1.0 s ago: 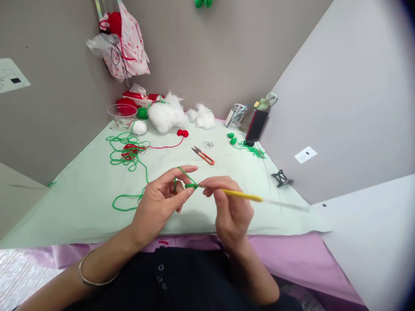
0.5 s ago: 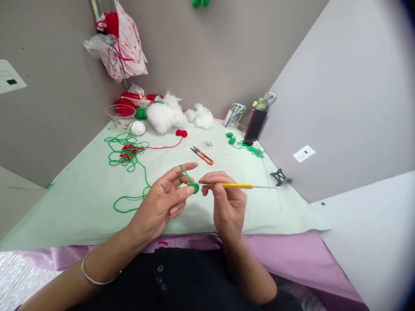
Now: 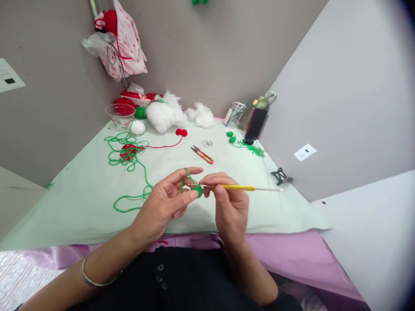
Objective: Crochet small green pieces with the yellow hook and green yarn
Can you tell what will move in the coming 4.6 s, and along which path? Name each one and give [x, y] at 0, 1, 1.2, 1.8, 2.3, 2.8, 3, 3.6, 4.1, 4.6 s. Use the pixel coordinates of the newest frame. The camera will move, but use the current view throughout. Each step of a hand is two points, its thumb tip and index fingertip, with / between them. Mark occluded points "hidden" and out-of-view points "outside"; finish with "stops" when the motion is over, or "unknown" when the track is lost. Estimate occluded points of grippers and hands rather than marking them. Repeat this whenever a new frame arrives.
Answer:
yellow-handled crochet hook: [236, 187] [243, 182] [231, 212] [233, 193] [232, 197] [236, 186] [241, 180] [222, 219] [217, 218] [243, 182]
left hand: [203, 189]/[202, 168] [202, 186]/[202, 169] [204, 192]/[200, 168] [205, 184]/[201, 165] [208, 185]/[212, 177] [207, 190]/[208, 167] [204, 186]/[207, 168] stops
right hand: [217, 184]/[208, 185] [225, 181]/[212, 183] [206, 197]/[197, 189] [211, 184]/[202, 181] [210, 186]/[202, 181] [219, 182]/[211, 181] [228, 178]/[218, 181] [209, 194]/[201, 187] [208, 191]/[200, 185] [225, 180]/[215, 181]

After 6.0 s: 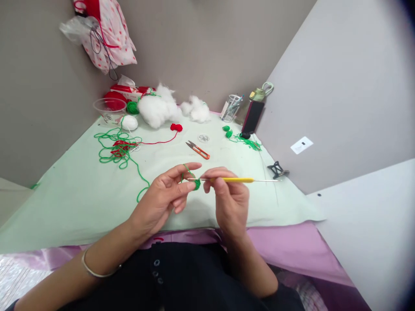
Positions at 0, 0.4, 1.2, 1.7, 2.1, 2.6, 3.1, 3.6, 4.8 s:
yellow-handled crochet hook: [235, 180] [240, 174] [236, 202] [215, 215] [236, 181] [233, 210] [216, 216] [215, 209] [239, 194]
right hand: [217, 177]/[207, 177] [224, 174]/[212, 178] [212, 189]/[202, 184] [204, 189]/[197, 182] [216, 176]/[207, 177] [211, 195]/[200, 189] [204, 190]/[195, 183] [202, 187]/[194, 180] [213, 185]/[204, 181]

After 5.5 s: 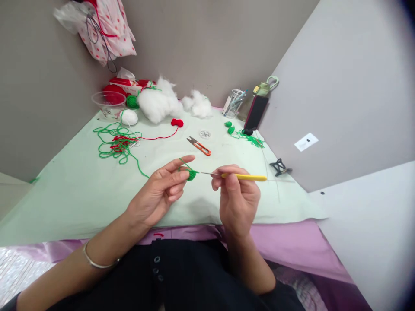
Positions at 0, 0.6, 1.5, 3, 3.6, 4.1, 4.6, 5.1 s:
yellow-handled crochet hook: [246, 177] [236, 174] [206, 219] [233, 177] [237, 173] [242, 186] [248, 181] [245, 182]
small green crochet piece with trailing yarn: [191, 175] [197, 181] [194, 180] [196, 184] [195, 185] [197, 185] [195, 185] [198, 186]
left hand: [197, 175]/[198, 160] [200, 180]/[197, 155] [201, 184]/[193, 156] [199, 183]/[200, 159] [198, 182]/[199, 162] [200, 182]/[203, 174] [198, 181]/[201, 178] [202, 183]/[204, 173]
right hand: [222, 174]/[212, 172] [219, 172]/[209, 172] [196, 191]/[186, 186] [215, 175]/[205, 174] [222, 172]/[212, 176] [221, 177]/[210, 173] [228, 177]/[218, 176] [223, 178]/[213, 178]

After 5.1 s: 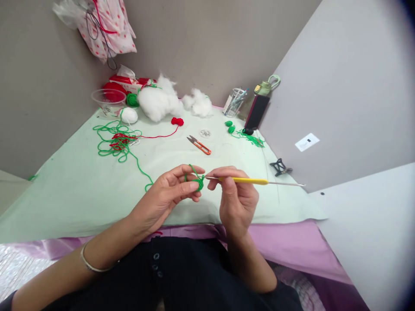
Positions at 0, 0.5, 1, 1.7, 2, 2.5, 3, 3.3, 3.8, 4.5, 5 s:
yellow-handled crochet hook: [246, 181] [241, 178] [243, 179] [220, 216] [244, 178] [237, 172] [234, 178] [242, 175] [243, 174] [242, 178] [241, 184]
small green crochet piece with trailing yarn: [199, 184] [199, 182] [193, 180] [196, 184] [192, 181] [191, 184] [195, 180] [193, 178] [192, 180] [194, 183] [198, 183]
left hand: [203, 181]/[204, 171] [199, 179]/[198, 152] [196, 179]/[194, 154] [199, 181]/[198, 159] [197, 177]/[199, 159] [197, 180]/[203, 162] [200, 180]/[200, 159] [197, 176]/[199, 169] [197, 177]/[196, 176] [199, 177]/[197, 177] [202, 184]/[191, 149]
right hand: [225, 176]/[214, 176] [222, 175]/[211, 174] [223, 177]/[210, 176] [202, 189]/[194, 183] [225, 176]/[214, 176] [225, 170]/[215, 173] [215, 174]/[205, 171] [226, 170]/[216, 169] [227, 171]/[216, 172] [222, 175]/[212, 175] [221, 179]/[209, 177]

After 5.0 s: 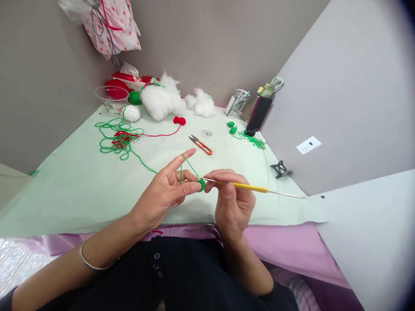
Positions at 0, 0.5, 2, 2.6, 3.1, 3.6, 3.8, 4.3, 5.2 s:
yellow-handled crochet hook: [246, 187] [246, 177] [243, 175] [239, 180] [235, 191] [242, 178] [233, 182] [240, 174] [248, 181]
small green crochet piece with trailing yarn: [202, 184] [199, 184] [195, 186] [198, 180] [197, 179] [194, 178] [198, 182] [191, 185] [193, 182]
left hand: [207, 185]/[195, 149] [202, 183]/[195, 149] [202, 185]/[205, 161] [200, 176]/[202, 158] [201, 175]/[202, 160] [200, 176]/[201, 159] [202, 181]/[201, 156] [197, 182]/[205, 165] [199, 184]/[201, 161]
right hand: [226, 181]/[214, 178] [230, 175]/[217, 177] [230, 172]/[220, 175] [220, 175]/[211, 171] [212, 180]/[206, 174] [221, 175]/[212, 172] [213, 175]/[205, 174] [226, 172]/[213, 177] [227, 178]/[213, 181]

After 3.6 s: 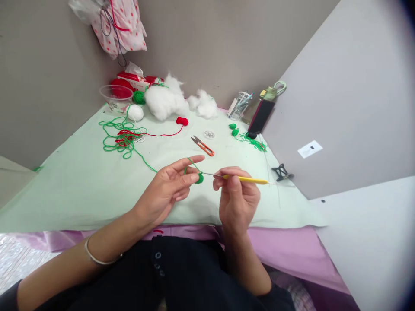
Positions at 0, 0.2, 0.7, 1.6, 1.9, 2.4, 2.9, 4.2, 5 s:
yellow-handled crochet hook: [248, 180] [238, 183] [246, 175] [253, 182] [257, 198] [257, 197] [240, 223] [222, 233] [218, 221]
left hand: [206, 176]/[207, 159] [208, 181]/[207, 156] [203, 182]/[210, 165] [205, 184]/[206, 162] [205, 184]/[208, 162] [205, 183]/[207, 163] [201, 181]/[203, 177] [203, 178]/[200, 152] [205, 178]/[206, 161]
right hand: [226, 176]/[217, 173] [218, 176]/[211, 174] [231, 173]/[219, 178] [232, 179]/[219, 181] [230, 189]/[217, 187] [229, 188]/[216, 186] [212, 200]/[204, 191] [206, 197]/[199, 190] [208, 190]/[199, 184]

